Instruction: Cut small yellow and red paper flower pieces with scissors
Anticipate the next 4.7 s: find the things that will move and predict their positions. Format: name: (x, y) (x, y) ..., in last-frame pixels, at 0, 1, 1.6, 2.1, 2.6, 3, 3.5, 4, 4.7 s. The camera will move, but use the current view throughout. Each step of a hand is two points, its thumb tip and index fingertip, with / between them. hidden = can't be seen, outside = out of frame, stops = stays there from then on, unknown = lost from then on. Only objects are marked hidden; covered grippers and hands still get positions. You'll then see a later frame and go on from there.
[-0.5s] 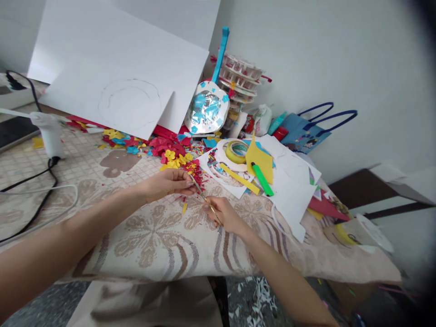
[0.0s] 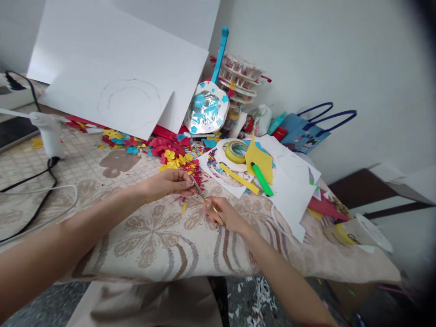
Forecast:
small gold-handled scissors: (205, 198) (209, 181) (210, 191) (206, 194) (205, 196) (205, 196) (205, 197) (206, 197) (209, 192)
small red paper piece: (194, 186) (196, 185) (194, 181) (192, 181) (192, 183) (191, 183) (191, 183) (191, 183) (186, 175)
left hand: (196, 185)/(191, 186) (197, 186)/(193, 188) (193, 179)/(190, 179) (190, 176)/(188, 175) (191, 178)/(189, 177) (191, 179)/(189, 177) (191, 180)/(190, 179) (192, 179)/(190, 179) (188, 172)/(186, 174)
right hand: (202, 205)/(209, 215) (200, 192)/(197, 185) (205, 197)/(205, 203) (208, 202)/(214, 214) (207, 206)/(218, 214) (205, 207)/(219, 213) (204, 209)/(218, 214) (205, 208)/(218, 214) (207, 201)/(218, 208)

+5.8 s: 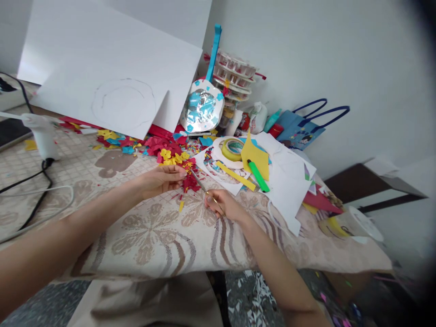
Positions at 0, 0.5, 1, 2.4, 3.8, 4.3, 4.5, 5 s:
right hand: (205, 196)/(208, 207) (204, 195)/(208, 206) (203, 199)/(207, 211) (200, 202)/(212, 210) (202, 204)/(214, 211) stops

